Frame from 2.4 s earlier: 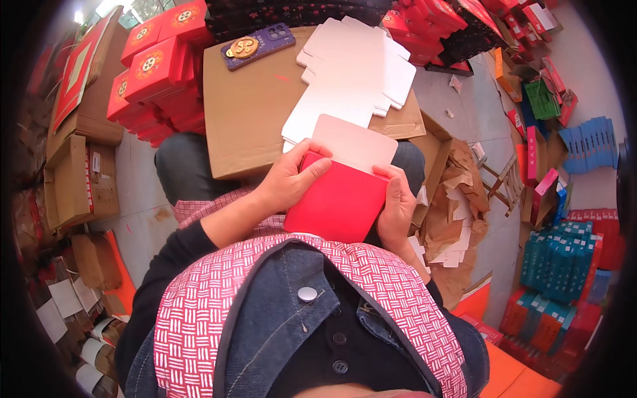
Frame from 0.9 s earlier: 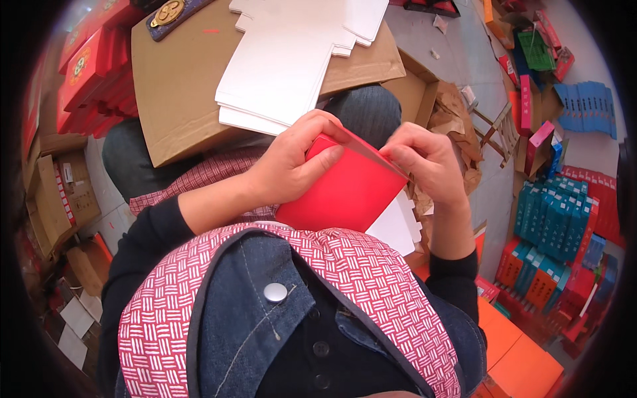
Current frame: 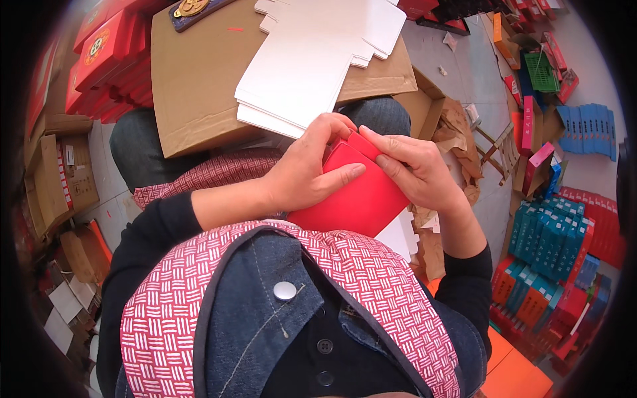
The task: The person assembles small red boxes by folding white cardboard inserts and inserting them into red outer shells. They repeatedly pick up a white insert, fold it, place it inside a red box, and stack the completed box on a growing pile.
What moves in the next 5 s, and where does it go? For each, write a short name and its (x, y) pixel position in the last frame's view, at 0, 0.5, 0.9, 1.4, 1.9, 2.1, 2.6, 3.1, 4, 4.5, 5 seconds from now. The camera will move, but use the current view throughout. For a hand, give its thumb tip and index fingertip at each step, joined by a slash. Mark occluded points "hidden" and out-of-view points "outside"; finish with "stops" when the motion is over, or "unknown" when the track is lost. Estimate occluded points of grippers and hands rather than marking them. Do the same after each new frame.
red cardboard box: (353, 189) (356, 192) (353, 190) (356, 192) (358, 191) (356, 191) (353, 193) (352, 191) (362, 177) (364, 176) (360, 180)
left hand: (358, 171)/(350, 134) (360, 175)/(357, 150) (359, 164)/(346, 140) (362, 182)/(354, 159) (356, 179)/(353, 156) (359, 176)/(346, 155) (358, 179)/(353, 157) (360, 168)/(357, 156) (366, 162)/(356, 145) (364, 159)/(354, 144) (361, 162)/(353, 150)
right hand: (381, 157)/(364, 127) (379, 154)/(364, 137) (375, 158)/(364, 145) (380, 166)/(365, 149) (384, 169)/(368, 145) (380, 165)/(365, 143) (363, 146)/(357, 140) (374, 158)/(369, 157) (406, 150)/(399, 144) (404, 160)/(398, 145) (405, 164)/(393, 150)

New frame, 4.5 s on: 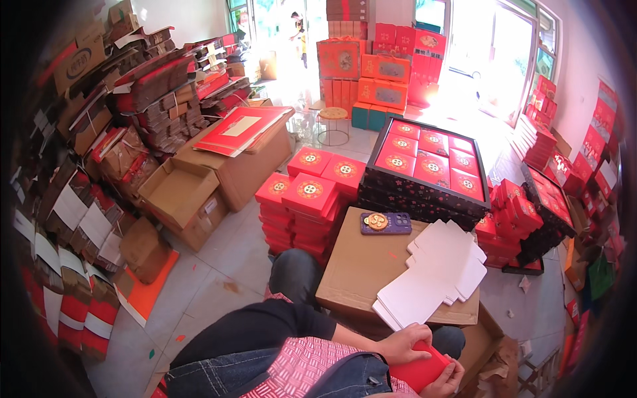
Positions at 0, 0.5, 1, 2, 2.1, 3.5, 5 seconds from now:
red cardboard box: (420, 368) (417, 368) (413, 369) (410, 370) (410, 370) (409, 345) (287, 189)
left hand: (426, 355)/(425, 345) (424, 356)/(422, 348) (423, 357)/(423, 349) (421, 354)/(420, 350) (421, 354)/(420, 350) (400, 341)/(408, 303) (273, 176)/(271, 172)
right hand: (450, 364)/(450, 356) (449, 365)/(446, 357) (443, 365)/(440, 355) (439, 370)/(436, 362) (439, 371)/(437, 362) (436, 355)/(452, 338) (372, 322)/(393, 290)

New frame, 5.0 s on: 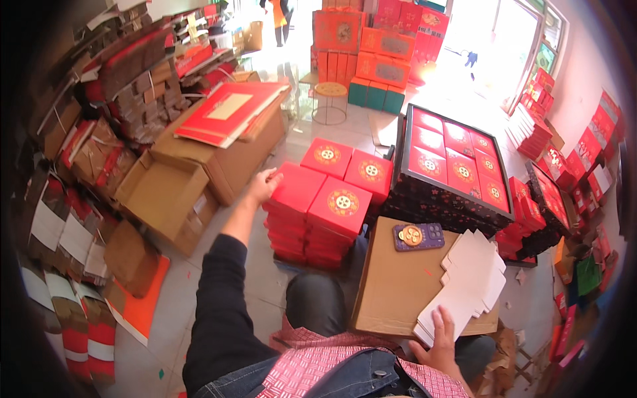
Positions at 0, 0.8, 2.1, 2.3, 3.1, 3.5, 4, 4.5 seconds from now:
flat white and red box blank: (468, 281) (468, 281) (465, 286) (467, 288) (512, 249) (487, 247) (460, 320) (479, 269)
left hand: (280, 175)/(275, 168) (407, 322)/(414, 304) (431, 314)/(419, 295) (434, 308)/(425, 299) (467, 295)/(475, 284) (447, 284)/(454, 271) (451, 301)/(457, 294) (449, 296)/(453, 286)
right hand: (411, 344)/(434, 313) (413, 343)/(433, 315) (461, 342)/(457, 336) (462, 335)/(456, 329) (494, 310)/(498, 294) (465, 301)/(471, 288) (463, 313)/(467, 294) (460, 302)/(465, 289)

